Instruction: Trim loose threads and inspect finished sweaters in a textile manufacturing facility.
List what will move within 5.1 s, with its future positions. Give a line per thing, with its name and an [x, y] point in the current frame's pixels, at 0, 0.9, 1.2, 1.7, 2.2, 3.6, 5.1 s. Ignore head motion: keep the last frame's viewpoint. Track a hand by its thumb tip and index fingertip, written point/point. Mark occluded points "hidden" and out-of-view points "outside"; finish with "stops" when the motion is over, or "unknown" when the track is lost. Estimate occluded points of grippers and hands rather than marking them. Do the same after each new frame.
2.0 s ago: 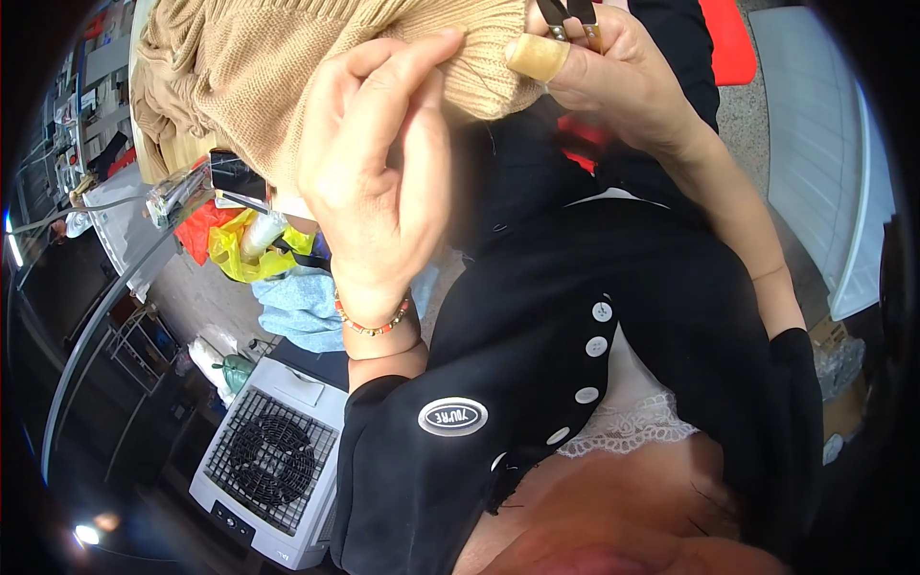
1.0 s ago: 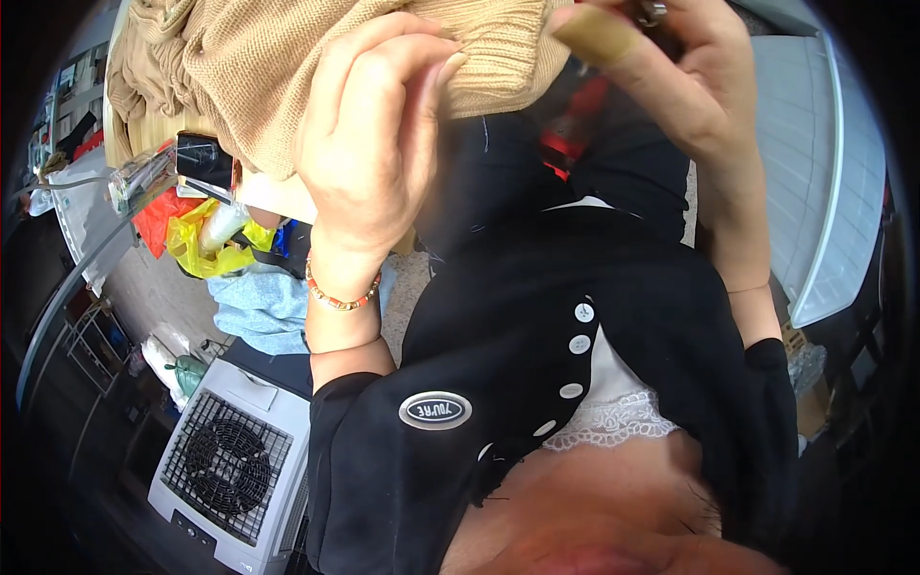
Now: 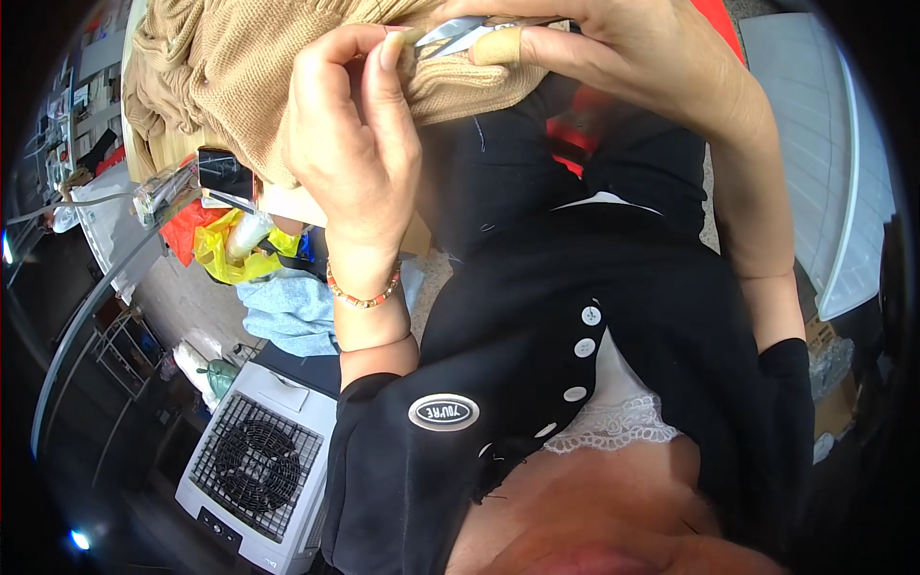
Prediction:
beige knitted cardigan with buttons: [295, 40] [382, 74] [331, 100] [370, 91] [400, 101] [320, 125] [319, 89]
metal thread snips: [486, 29] [463, 13] outside [619, 54] [634, 84] [526, 93] [540, 79]
left hand: [391, 42]/[378, 39] [331, 52]/[313, 36] [251, 153]/[213, 150] [356, 159]/[337, 153] [442, 160]/[411, 147] [468, 131]/[444, 91] [409, 118]/[407, 78]
right hand: [505, 40]/[458, 1] [498, 26]/outside [553, 43]/outside [605, 62]/[536, 22] [590, 85]/[581, 56] [539, 114]/[503, 61] [513, 128]/[485, 52]

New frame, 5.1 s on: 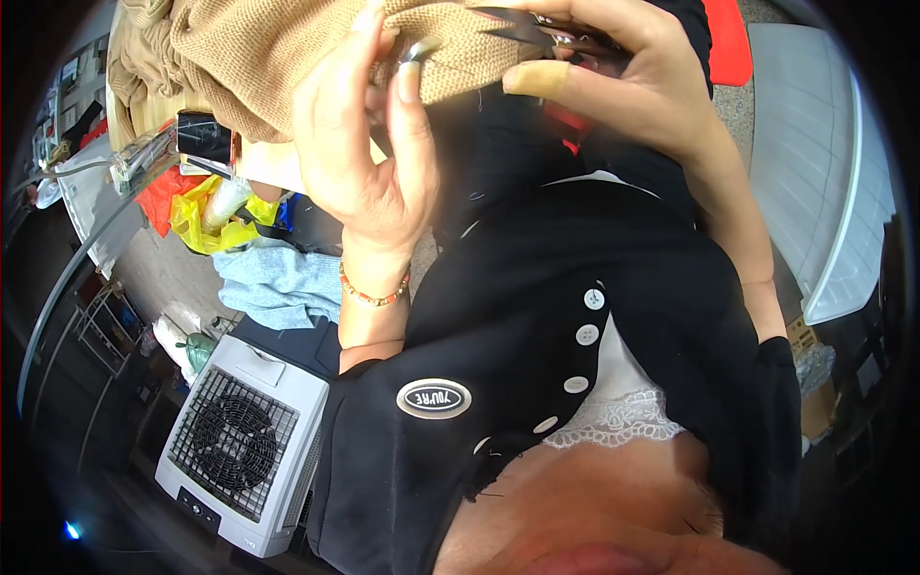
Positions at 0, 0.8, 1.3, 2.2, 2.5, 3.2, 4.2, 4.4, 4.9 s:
beige knitted cardigan with buttons: [302, 36] [311, 48] [308, 76] [445, 71] [424, 59] [310, 79] [314, 73] [300, 62] [286, 57]
metal thread snips: [549, 36] [540, 23] [554, 30] [561, 30] [552, 23] [446, 58] [419, 95] [430, 76] [415, 72]
left hand: [399, 70]/[401, 25] [402, 92]/[433, 53] [446, 111]/[431, 76] [429, 106]/[442, 71] [415, 103]/[429, 77] [422, 89]/[405, 80] [402, 91]/[379, 91] [400, 80]/[378, 78] [389, 77]/[366, 73]
right hand: [515, 86]/[490, 4] [516, 73]/[520, 43] [502, 67]/[505, 44] [521, 71]/[518, 45] [504, 60]/[505, 41] [457, 89]/[400, 24] [435, 73]/[355, 60] [471, 81]/[445, 55] [474, 54]/[475, 22]

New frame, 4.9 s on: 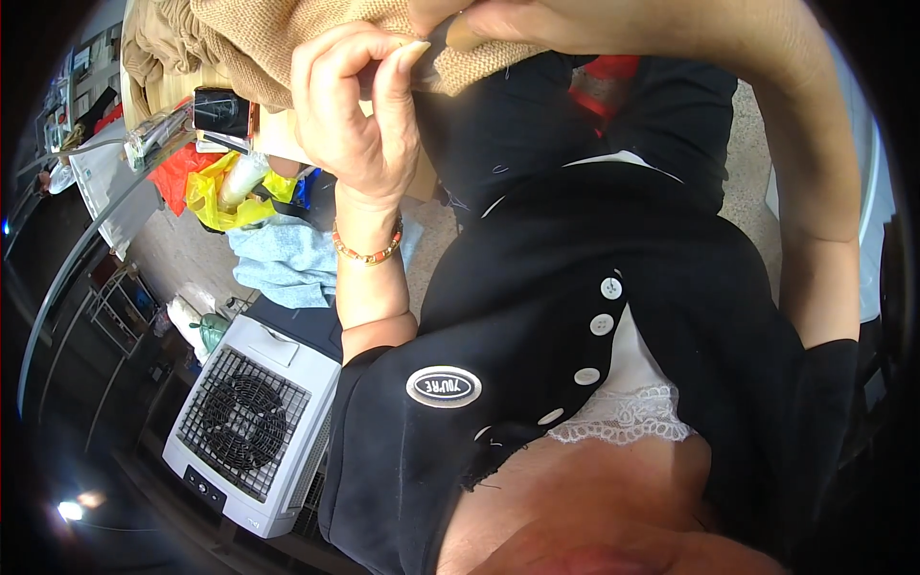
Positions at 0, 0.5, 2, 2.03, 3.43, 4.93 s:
beige knitted cardigan with buttons: [309, 20] [386, 38] outside outside outside [417, 11]
metal thread snips: [443, 33] outside outside outside outside outside
left hand: [415, 42]/[391, 37] [300, 70]/[265, 56] [442, 17]/outside [437, 17]/outside [435, 10]/outside [437, 55]/[383, 44]
right hand: [503, 18]/outside [520, 23]/outside [572, 29]/outside [572, 26]/outside outside [626, 12]/outside

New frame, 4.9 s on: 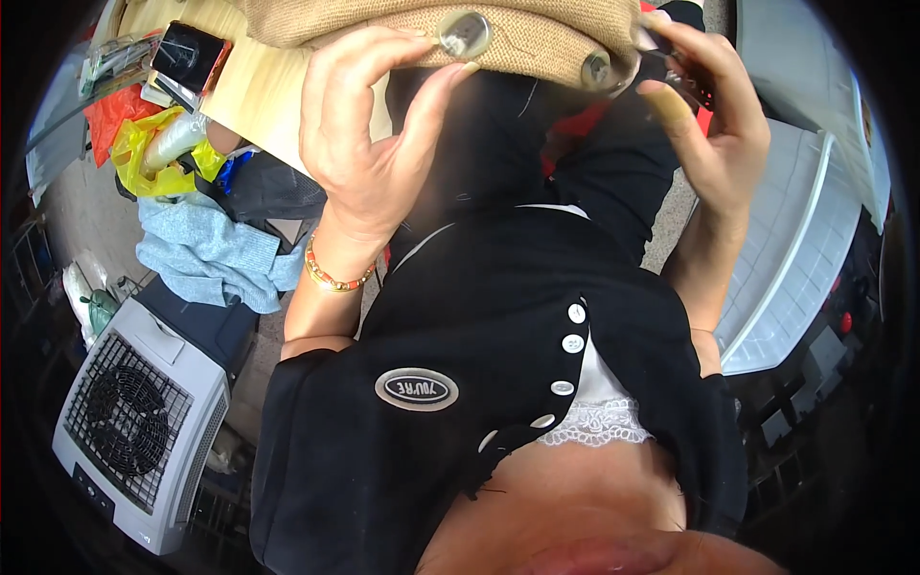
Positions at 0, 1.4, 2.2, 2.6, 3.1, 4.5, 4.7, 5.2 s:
beige knitted cardigan with buttons: [460, 20] [446, 16] [448, 6] outside outside [429, 11] [456, 19] [496, 17]
metal thread snips: [678, 69] [582, 44] [589, 44] [560, 45] [504, 33] [564, 43] [608, 71] [729, 103]
left hand: [454, 70]/[420, 38] [433, 35]/[445, 1] [425, 33]/[434, 13] [422, 43]/[413, 28] [426, 47]/[399, 35] [341, 3]/outside outside outside
right hand: [633, 91]/[648, 27] [565, 65]/[570, 2] [569, 72]/[577, 9] [546, 75]/outside [516, 67]/outside [546, 59]/[559, 18] [585, 75]/[582, 46] [707, 98]/[700, 90]

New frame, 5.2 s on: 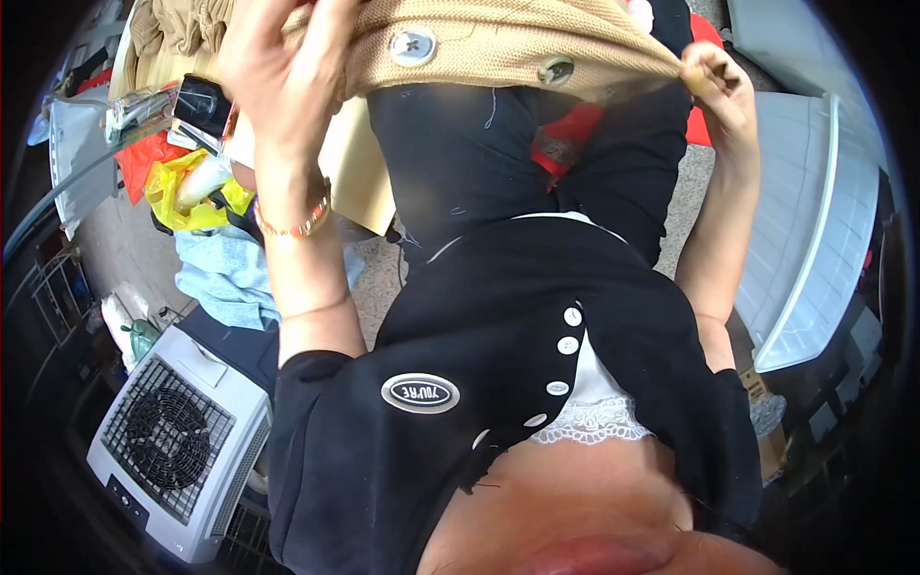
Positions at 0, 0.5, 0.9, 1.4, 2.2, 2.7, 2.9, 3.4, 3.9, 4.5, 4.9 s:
beige knitted cardigan with buttons: [467, 36] [445, 28] [425, 24] [411, 14] [412, 15] [427, 22] [402, 25] [428, 21] [482, 70] [466, 98] [435, 108]
metal thread snips: [714, 78] [584, 67] [534, 42] [471, 39] [448, 34] [446, 26] [504, 29] [549, 52] [673, 61] [610, 132] [548, 141]
left hand: outside [431, 63]/[424, 23] [394, 39]/[406, 17] [380, 51]/[396, 20] [382, 52]/[399, 17] [383, 51]/[401, 14] [335, 69]/[344, 38] [327, 87]/[311, 56] [450, 158]/[456, 137] [445, 131]/[430, 121] [427, 147]/[414, 142]
right hand: [692, 77]/[684, 71] [566, 91]/[569, 13] [524, 71]/[515, 1] [473, 63]/[484, 20] [477, 52]/[480, 20] [489, 52]/[494, 18] [497, 59]/[483, 14] [533, 60]/[524, 46] [659, 69]/[652, 55] [592, 141]/[583, 108] [520, 175]/[523, 113]

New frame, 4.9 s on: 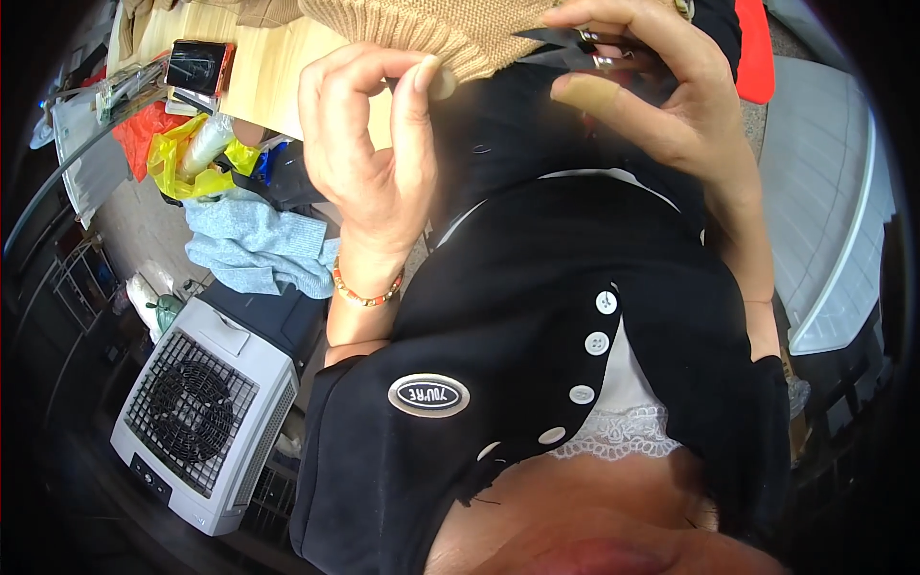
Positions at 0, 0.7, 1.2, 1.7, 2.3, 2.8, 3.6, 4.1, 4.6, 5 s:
beige knitted cardigan with buttons: [438, 23] [433, 47] [435, 56] [430, 61] [425, 62] [427, 64] [447, 37] outside outside outside
metal thread snips: [592, 50] [513, 78] [511, 84] [485, 88] [488, 94] [469, 102] [611, 28] [680, 22] hidden outside
left hand: [433, 71]/[415, 64] [444, 122]/[421, 112] [471, 140]/[453, 127] [477, 144]/[462, 130] [472, 143]/[457, 134] [471, 144]/[456, 136] [424, 121]/[440, 94] [418, 64]/[413, 35] [265, 31]/[283, 7] [297, 13]/outside
right hand: [558, 95]/[555, 17] [535, 123]/[503, 40] [545, 132]/[495, 59] [555, 95]/[508, 66] [552, 100]/[500, 72] [543, 102]/[493, 77] [591, 60]/outside [673, 24]/outside outside outside

